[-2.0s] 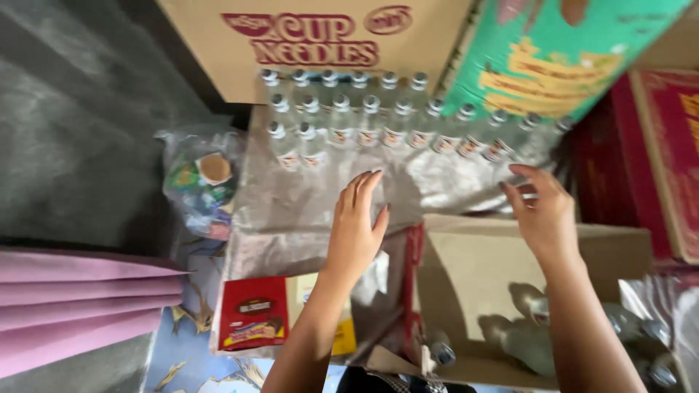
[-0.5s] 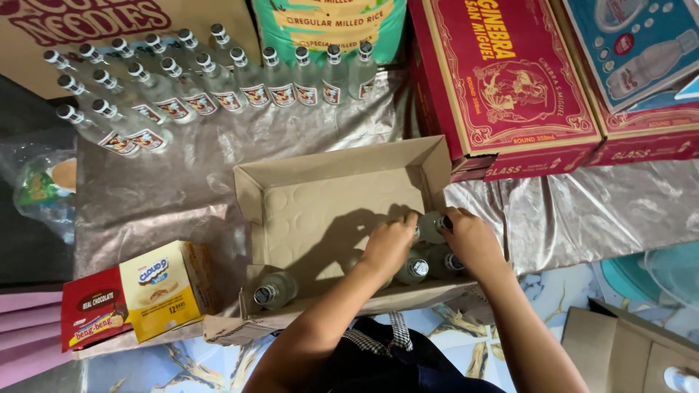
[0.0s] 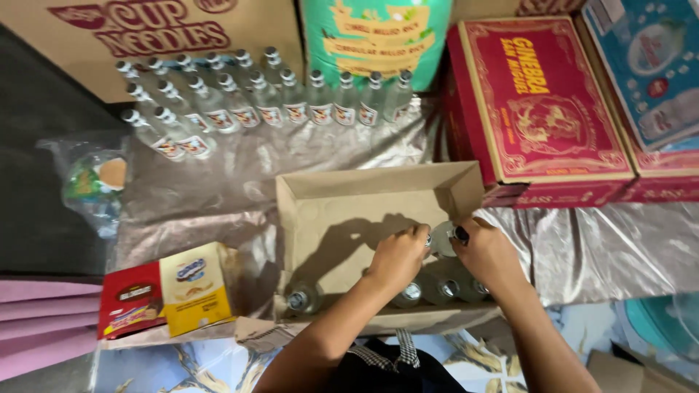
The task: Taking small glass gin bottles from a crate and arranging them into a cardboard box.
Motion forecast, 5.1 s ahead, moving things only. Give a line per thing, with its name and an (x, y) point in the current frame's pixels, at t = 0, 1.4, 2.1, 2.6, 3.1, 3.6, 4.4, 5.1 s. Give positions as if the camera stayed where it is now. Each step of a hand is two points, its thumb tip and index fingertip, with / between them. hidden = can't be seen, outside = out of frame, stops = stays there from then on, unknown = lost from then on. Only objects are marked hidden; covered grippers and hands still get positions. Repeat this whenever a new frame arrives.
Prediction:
small glass gin bottle: (408, 235) (196, 146) (214, 138) (217, 138) (218, 139) (219, 140) (212, 135) (212, 135)
small glass gin bottle: (446, 238) (221, 128) (239, 132) (238, 134) (241, 136) (243, 136) (243, 130) (243, 130)
left hand: (427, 251)/(423, 237) (197, 133)/(190, 118) (215, 133)/(209, 121) (217, 134)/(210, 123) (218, 132)/(210, 122) (219, 135)/(212, 121) (225, 144)/(207, 113) (378, 215)/(384, 184)
right hand: (454, 241)/(459, 224) (221, 117)/(223, 106) (236, 124)/(238, 114) (233, 125)/(234, 114) (234, 126)/(234, 115) (236, 130)/(234, 116) (272, 128)/(272, 104) (470, 203)/(487, 185)

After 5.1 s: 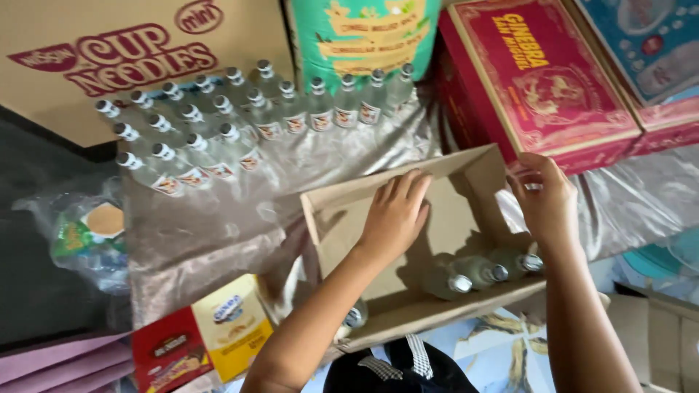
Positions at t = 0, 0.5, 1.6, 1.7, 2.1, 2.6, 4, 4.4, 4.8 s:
small glass gin bottle: (478, 271) (478, 271) (472, 256) (469, 255) (462, 223) (337, 167) (276, 153) stops
small glass gin bottle: (517, 263) (517, 263) (506, 254) (508, 253) (498, 218) (385, 151) (303, 144) (298, 145) (297, 145)
left hand: (425, 208)/(427, 176) (514, 270)/(519, 237) (497, 266)/(499, 259) (491, 269)/(496, 254) (477, 242)/(483, 223) (336, 167)/(328, 148) (270, 147)/(268, 137) stops
right hand: (510, 178)/(525, 157) (561, 240)/(557, 223) (538, 259)/(533, 242) (538, 257)/(532, 240) (528, 222)/(522, 200) (401, 144)/(399, 120) (300, 134)/(300, 120) stops

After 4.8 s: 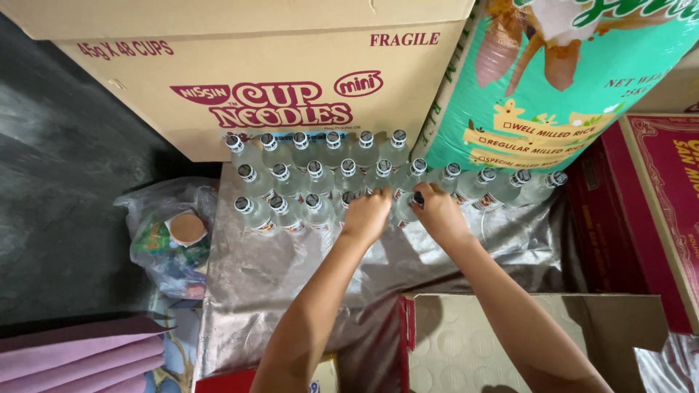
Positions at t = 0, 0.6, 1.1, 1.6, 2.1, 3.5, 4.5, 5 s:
small glass gin bottle: (379, 209) (394, 214) stops
small glass gin bottle: (407, 209) (422, 209) stops
small glass gin bottle: outside outside outside outside outside outside (572, 377) (513, 246)
small glass gin bottle: outside outside outside outside outside outside (660, 363) (566, 247)
left hand: (377, 206)/(382, 198) (390, 221)/(390, 183) (393, 292)/(381, 254) (472, 386)/(471, 349) outside outside (566, 381)/(572, 358) (515, 245)/(519, 229)
right hand: (413, 205)/(417, 190) (422, 216)/(428, 183) (509, 277)/(520, 250) (586, 364)/(591, 335) outside outside (690, 374)/(694, 339) (572, 244)/(580, 221)

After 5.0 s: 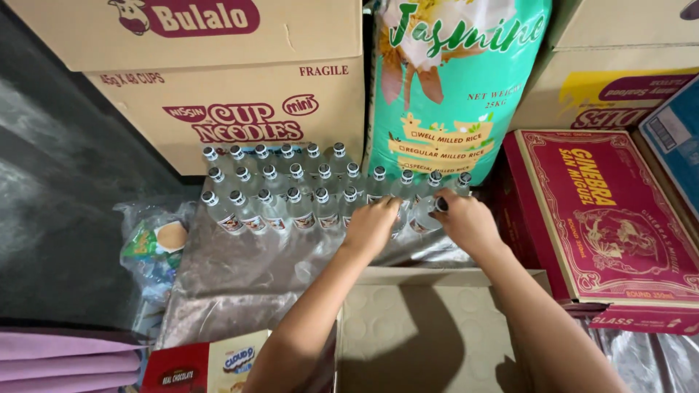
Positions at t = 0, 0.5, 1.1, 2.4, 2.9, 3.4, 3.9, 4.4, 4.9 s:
small glass gin bottle: (391, 216) (385, 214) (379, 214) stops
small glass gin bottle: (427, 215) (411, 215) (405, 215) (399, 216) (406, 217) stops
red Ginebra San Miguel cardboard box: (437, 333) (437, 333) (437, 333) (437, 333) (437, 333) (437, 333) (437, 333) (421, 336) (434, 346)
left hand: (395, 217)/(396, 204) (386, 210)/(387, 202) (379, 207)/(382, 202) (379, 206)/(382, 201) (378, 225)/(376, 197) (318, 312)/(310, 286) outside/(286, 382) outside outside
right hand: (433, 214)/(439, 197) (413, 213)/(419, 198) (407, 214)/(413, 201) (400, 215)/(405, 201) (415, 216)/(421, 194) (546, 282)/(552, 261) (631, 376)/(616, 365) outside outside

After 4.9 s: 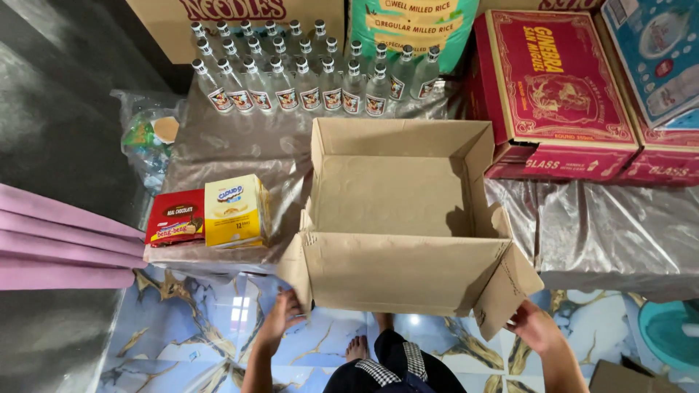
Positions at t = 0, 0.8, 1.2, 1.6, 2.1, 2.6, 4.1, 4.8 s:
red Ginebra San Miguel cardboard box: (399, 213) (401, 235) (399, 229) (400, 229) (406, 194) (414, 167) (405, 169) (402, 169)
left hand: (281, 291)/(297, 289) (294, 306)/(301, 292) (274, 291)/(276, 265) (265, 276)/(250, 244) (284, 226)/(276, 212) (299, 190)/(287, 172) (298, 178)/(293, 177) (304, 174)/(293, 162)
right hand: (519, 296)/(505, 294) (516, 334)/(498, 324) (556, 345)/(535, 324) (581, 293)/(571, 267) (543, 245)/(574, 214) (506, 207)/(512, 190) (497, 198)/(512, 184) (493, 193)/(512, 174)

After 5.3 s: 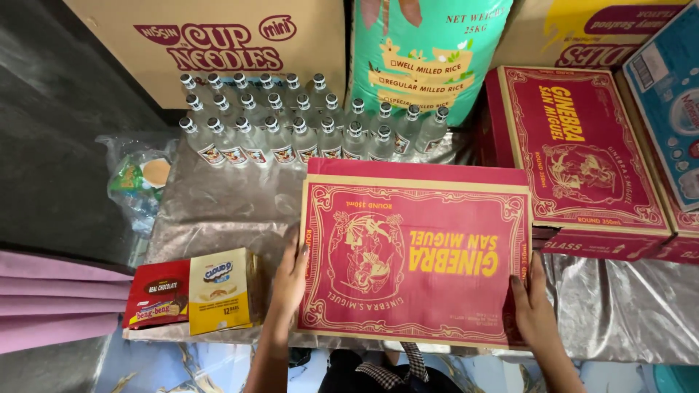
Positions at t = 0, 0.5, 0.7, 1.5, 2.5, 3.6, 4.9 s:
red Ginebra San Miguel cardboard box: (415, 257) (413, 264) (415, 264) (423, 249) (379, 229) stops
yellow Cloud 9 snack box: (221, 290) (221, 290) (221, 290) (221, 290) (237, 279) (258, 281) (187, 299)
left hand: (304, 246)/(297, 233) (316, 232)/(319, 228) (308, 231)/(315, 227) (282, 237)/(259, 224) (214, 310)/(230, 304) (249, 308)/(262, 310) (184, 331)/(195, 330)
right hand: (518, 278)/(535, 253) (515, 269)/(518, 258) (518, 266)/(509, 257) (518, 266)/(505, 258) (372, 218)/(380, 191) (241, 271)/(252, 253) (165, 282)/(177, 264)

